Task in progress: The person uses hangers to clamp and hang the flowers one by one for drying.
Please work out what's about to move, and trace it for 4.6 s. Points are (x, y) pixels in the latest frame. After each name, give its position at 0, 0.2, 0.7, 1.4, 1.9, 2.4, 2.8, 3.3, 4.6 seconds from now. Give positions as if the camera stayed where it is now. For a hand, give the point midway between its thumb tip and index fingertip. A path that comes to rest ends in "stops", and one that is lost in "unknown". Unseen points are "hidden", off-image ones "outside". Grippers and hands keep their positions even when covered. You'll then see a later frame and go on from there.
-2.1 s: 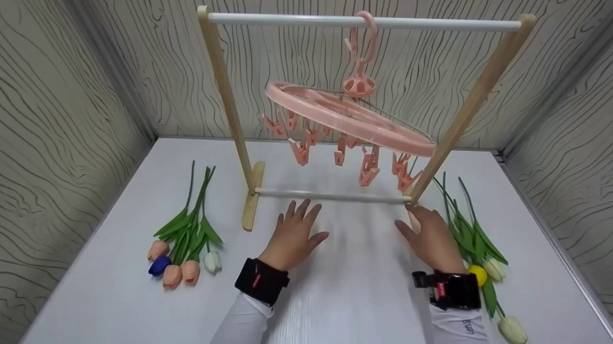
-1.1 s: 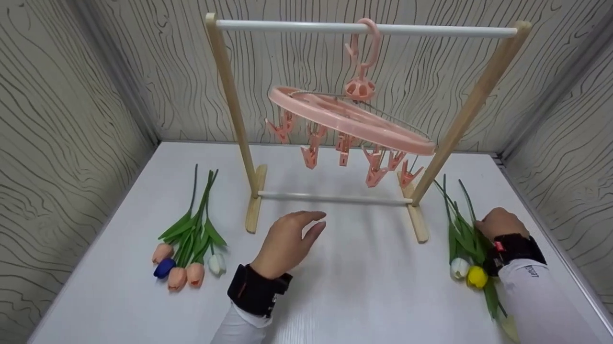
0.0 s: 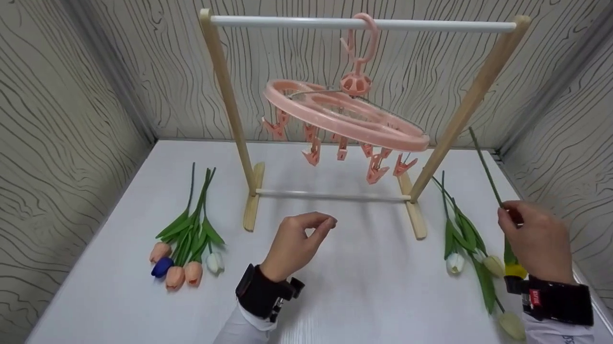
yellow tulip: (504, 212) (490, 223) (497, 238) (433, 234) (371, 233) (345, 231) (334, 227) (323, 215) (310, 178)
left hand: (344, 231) (343, 231) (345, 233) (354, 239) (357, 238) (343, 229) (330, 219) (319, 209) (305, 166)
right hand: (507, 219) (494, 230) (498, 246) (439, 246) (379, 244) (355, 246) (352, 246) (348, 203) (333, 159)

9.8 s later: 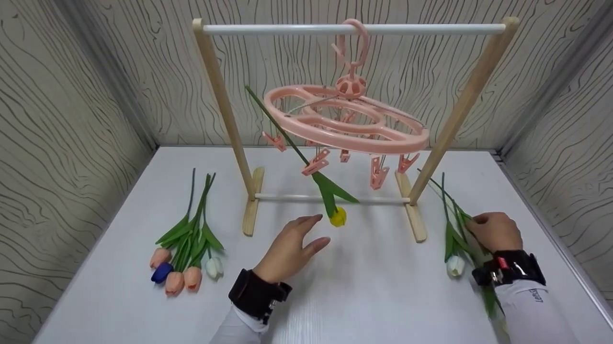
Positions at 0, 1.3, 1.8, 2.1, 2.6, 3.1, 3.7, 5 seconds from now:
cream tulip: (464, 215) (482, 195) (462, 193) (430, 197) (364, 223) (352, 229) (351, 232) (347, 215)
left hand: (333, 235) (304, 216) (307, 220) (327, 221) (349, 218) (348, 223) (349, 227) (340, 215)
right hand: (476, 230) (475, 216) (452, 213) (425, 216) (383, 241) (374, 247) (409, 196) (372, 171)

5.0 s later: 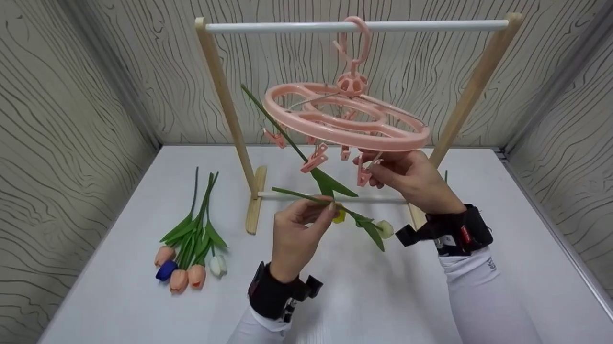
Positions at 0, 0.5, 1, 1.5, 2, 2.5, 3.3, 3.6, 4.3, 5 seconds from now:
cream tulip: (351, 213) (347, 202) (350, 197) (355, 191) (360, 190) (361, 199) (348, 201) (345, 200) (341, 206) (348, 202)
left hand: (343, 213) (338, 196) (338, 186) (343, 181) (351, 178) (350, 177) (349, 182) (348, 181) (347, 178) (348, 176)
right hand: (375, 169) (374, 164) (379, 158) (383, 163) (375, 170) (373, 170) (375, 181) (362, 175) (359, 163) (365, 158)

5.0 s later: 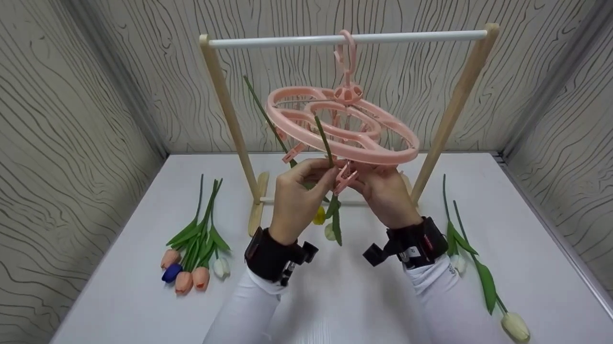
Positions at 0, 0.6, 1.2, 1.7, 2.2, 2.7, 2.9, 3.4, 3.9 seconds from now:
cream tulip: (335, 191) (338, 192) (349, 192) stops
cream tulip: (475, 260) (475, 260) (475, 260) (475, 260) (475, 260) (470, 254) (470, 255) (479, 241) (484, 221)
left hand: (344, 177) (343, 181) (331, 185) (308, 220) (337, 247) (371, 259) (372, 258) (369, 255) (367, 254)
right hand: (361, 161) (362, 179) (385, 196) (425, 211) (471, 226) (474, 249) (477, 254) (486, 239) (495, 217)

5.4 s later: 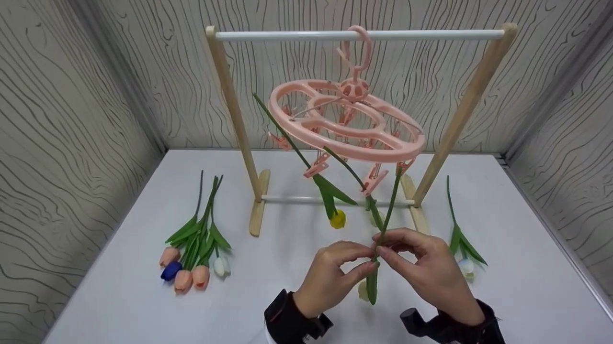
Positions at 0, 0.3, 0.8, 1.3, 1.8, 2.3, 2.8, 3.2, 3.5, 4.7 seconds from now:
cream tulip: (376, 250) (374, 255) (366, 253) (354, 243) (349, 244) (349, 245) (353, 245) (353, 246) (353, 244) (359, 189)
left hand: (385, 267) (384, 272) (377, 262) (367, 254) (363, 254) (365, 255) (367, 257) (369, 257) (366, 249) (370, 198)
right hand: (383, 253) (381, 252) (372, 250) (414, 212) (424, 195) (420, 173) (411, 165) (408, 171) (408, 181) (399, 195)

